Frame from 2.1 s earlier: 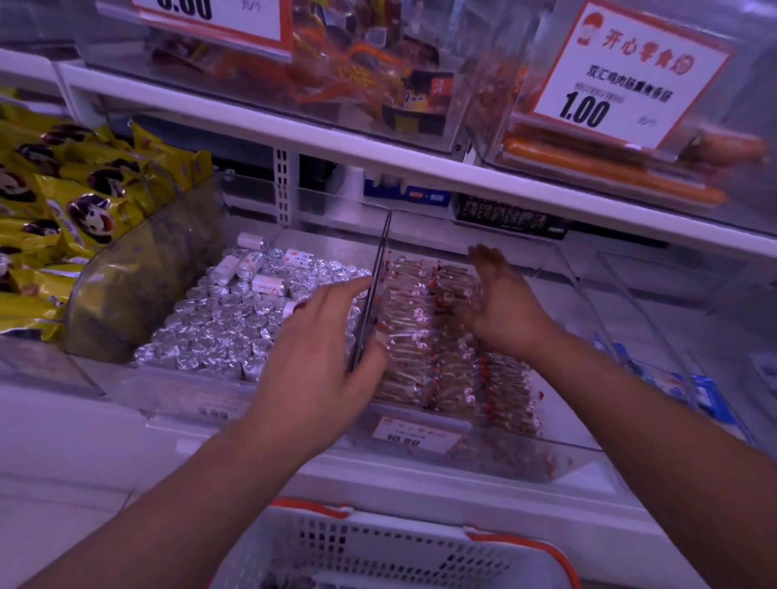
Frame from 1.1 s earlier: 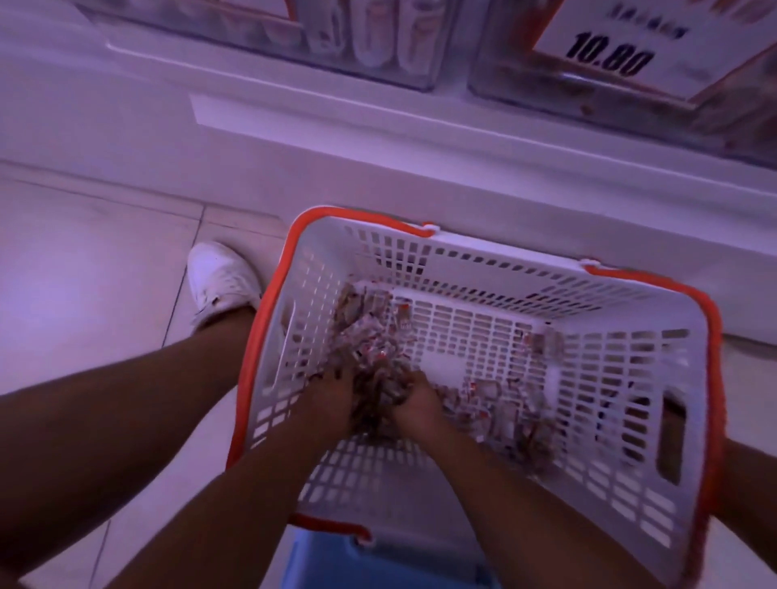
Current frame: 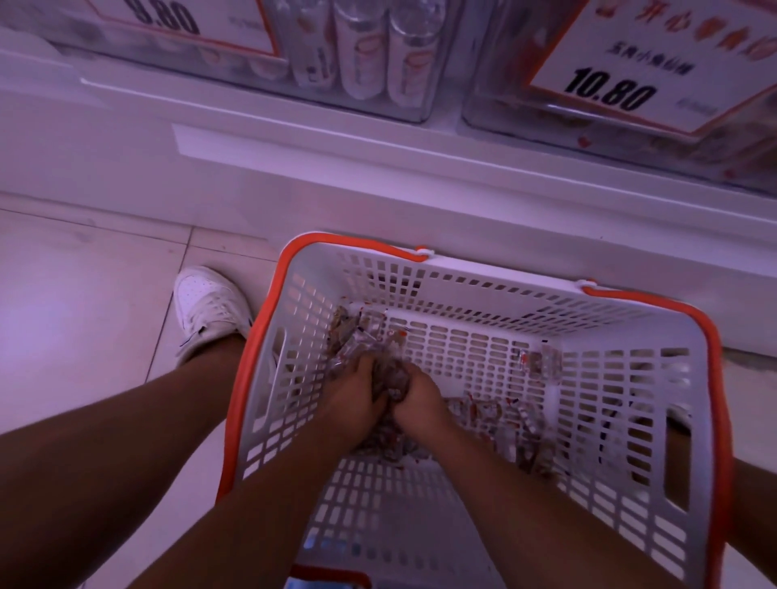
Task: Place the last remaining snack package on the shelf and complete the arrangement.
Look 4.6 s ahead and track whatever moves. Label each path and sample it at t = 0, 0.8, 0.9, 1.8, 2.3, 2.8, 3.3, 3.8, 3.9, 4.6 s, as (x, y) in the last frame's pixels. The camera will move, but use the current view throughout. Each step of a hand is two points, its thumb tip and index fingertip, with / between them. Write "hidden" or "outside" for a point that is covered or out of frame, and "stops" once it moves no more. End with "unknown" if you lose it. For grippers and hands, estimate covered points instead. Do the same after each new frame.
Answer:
bunch of clear-wrapped brown snack packets: (386, 379) (405, 394) (417, 377) (655, 330) (652, 331) (603, 314) (658, 297) (746, 284) outside hidden
left hand: (389, 391)/(377, 357) (375, 418)/(380, 380) (399, 388)/(392, 356) (620, 285)/(582, 254) outside/(646, 265) (732, 302)/(612, 270) outside/(644, 225) outside/(688, 194) unknown
right hand: (391, 393)/(388, 376) (417, 404)/(421, 375) (433, 388)/(433, 357) outside/(705, 288) (641, 359)/(627, 259) outside (765, 273)/outside outside/(673, 234) outside/(719, 200) unknown

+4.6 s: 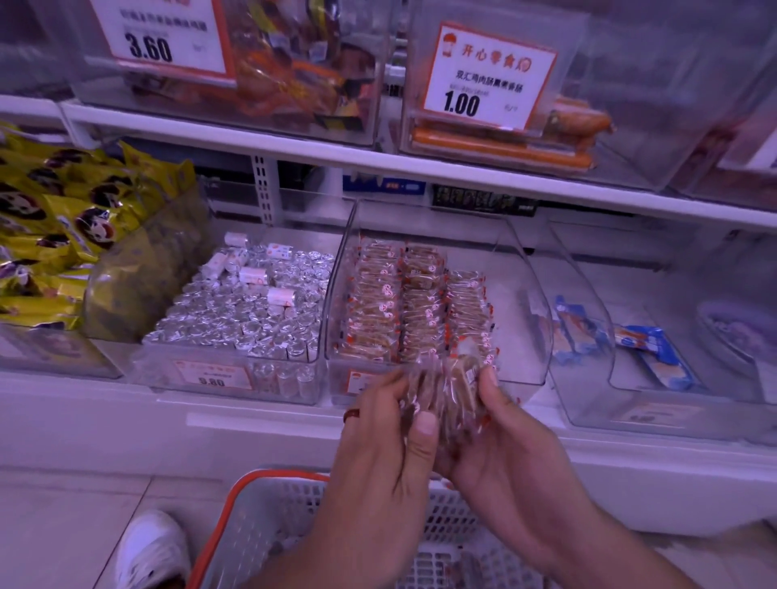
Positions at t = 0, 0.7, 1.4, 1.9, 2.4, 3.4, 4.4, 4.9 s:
bunch of clear-wrapped brown snack packets: (447, 395) (420, 291) (420, 293) (422, 293) (417, 305) hidden hidden hidden
left hand: (426, 410)/(436, 364) (345, 309)/(349, 291) (354, 321)/(358, 302) (355, 325)/(360, 303) (357, 337)/(358, 307) outside outside (336, 586)/(354, 573)
right hand: (478, 369)/(422, 369) (414, 318)/(428, 258) (407, 314)/(432, 255) (421, 315)/(426, 258) (423, 316)/(426, 277) outside outside outside

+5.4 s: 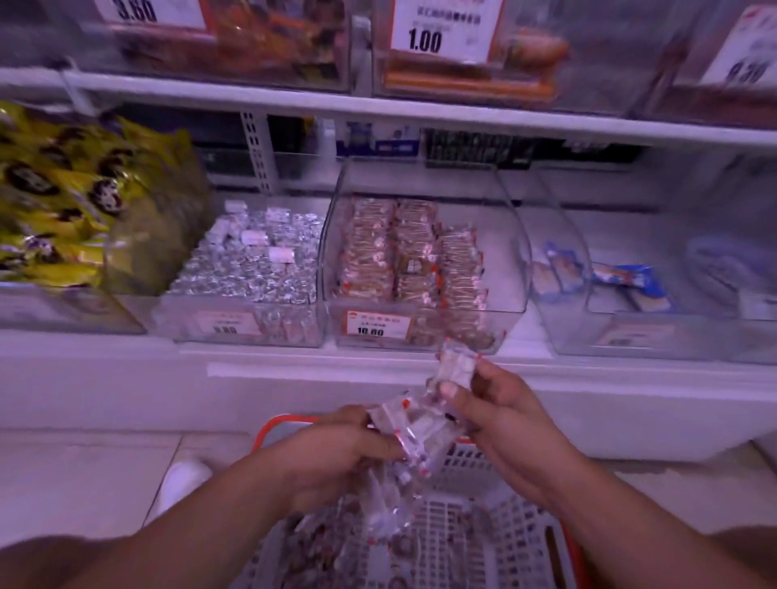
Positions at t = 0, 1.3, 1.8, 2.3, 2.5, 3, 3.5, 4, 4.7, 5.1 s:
bunch of clear-wrapped brown snack packets: (413, 431) (413, 406) (396, 402) (406, 412) (401, 418) (405, 419) (406, 417) (407, 394) (406, 387) (390, 402)
left hand: (418, 461)/(436, 439) (423, 388)/(423, 367) (412, 391)/(397, 354) (433, 392)/(437, 374) (431, 397)/(427, 373) (436, 406)/(433, 373) (420, 389)/(425, 374) (379, 348)/(384, 364) (363, 347)/(371, 355) (348, 343)/(354, 337)
right hand: (439, 390)/(435, 364) (463, 387)/(417, 357) (434, 363)/(415, 376) (429, 358)/(441, 322) (419, 367)/(439, 334) (419, 384)/(417, 338) (410, 375)/(397, 391) (429, 364)/(415, 365) (427, 363)/(413, 364) (391, 393)/(386, 389)

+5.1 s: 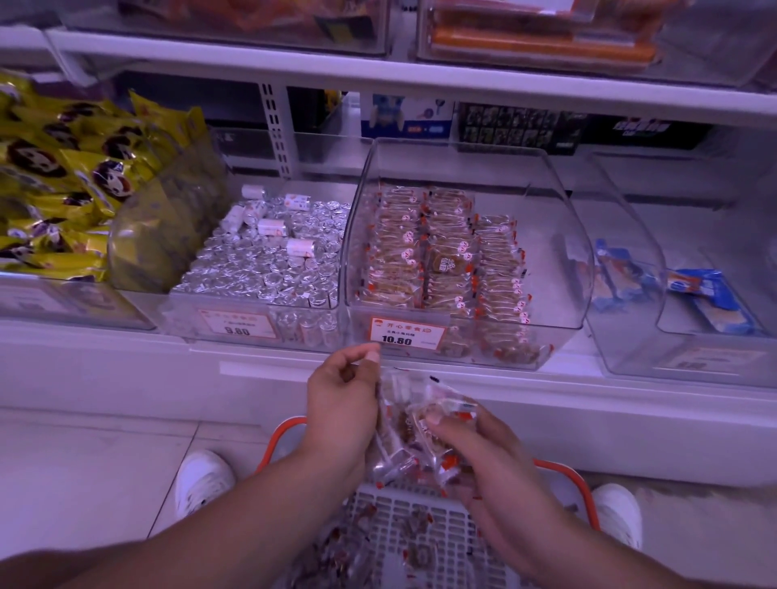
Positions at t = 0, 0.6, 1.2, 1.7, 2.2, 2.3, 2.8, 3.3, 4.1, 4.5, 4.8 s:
bunch of clear-wrapped brown snack packets: (419, 425) (431, 412) (451, 398) (446, 419) (445, 439) (442, 436) (454, 408) (458, 287) (460, 283) (452, 285) (450, 284)
left hand: (372, 350)/(379, 345) (361, 334)/(371, 340) (393, 340)/(409, 344) (433, 357)/(448, 342) (438, 360)/(455, 345) (445, 361)/(466, 354) (393, 299)/(420, 292) (316, 247)/(334, 228) (326, 256)/(344, 238) (331, 259)/(351, 242) (327, 264)/(347, 248)
right hand: (423, 419)/(416, 412) (438, 399)/(426, 399) (464, 378)/(437, 373) (463, 380)/(418, 376) (446, 395)/(400, 387) (444, 395)/(398, 381) (448, 354)/(418, 365) (440, 312)/(434, 231) (450, 309)/(446, 232) (438, 300)/(429, 233) (435, 297)/(429, 240)

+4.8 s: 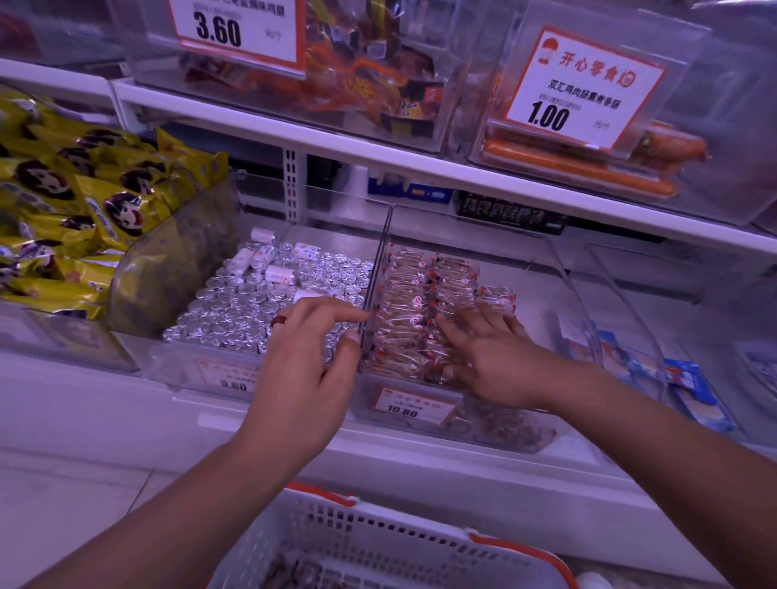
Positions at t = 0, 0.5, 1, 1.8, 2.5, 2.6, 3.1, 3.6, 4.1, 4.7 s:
bunch of clear-wrapped brown snack packets: (444, 346) (456, 346) (456, 359) stops
bunch of clear-wrapped brown snack packets: hidden hidden hidden outside outside outside outside outside (434, 541) (415, 486)
left hand: (350, 332)/(370, 317) (368, 351)/(388, 340) outside outside outside outside outside outside (475, 500)/(456, 515) (425, 451)/(425, 451)
right hand: (441, 366)/(438, 308) (468, 387)/(458, 305) outside outside outside outside outside outside (434, 556)/(433, 505) (447, 459)/(437, 446)

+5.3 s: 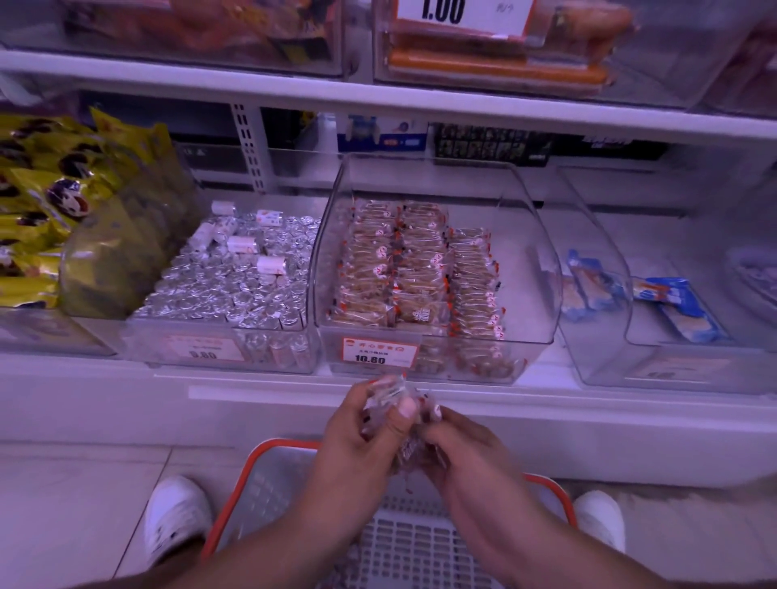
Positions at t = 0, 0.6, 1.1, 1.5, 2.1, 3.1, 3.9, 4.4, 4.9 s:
bunch of clear-wrapped brown snack packets: (398, 419) (390, 429) (380, 433) (385, 432) (390, 424) (378, 425) (381, 432) (421, 399) (498, 273)
left hand: (419, 397)/(403, 382) (381, 372)/(394, 397) (350, 375)/(390, 416) (355, 368)/(383, 401) (341, 366)/(378, 397) (384, 402)/(370, 401) (344, 354)/(402, 389) (424, 313)/(466, 378) (419, 330)/(431, 311)
right hand: (412, 425)/(389, 409) (406, 417)/(387, 408) (377, 437)/(364, 429) (369, 450)/(386, 422) (393, 424)/(389, 414) (374, 436)/(367, 413) (358, 451)/(380, 395) (397, 415)/(392, 368) (489, 311)/(470, 240)

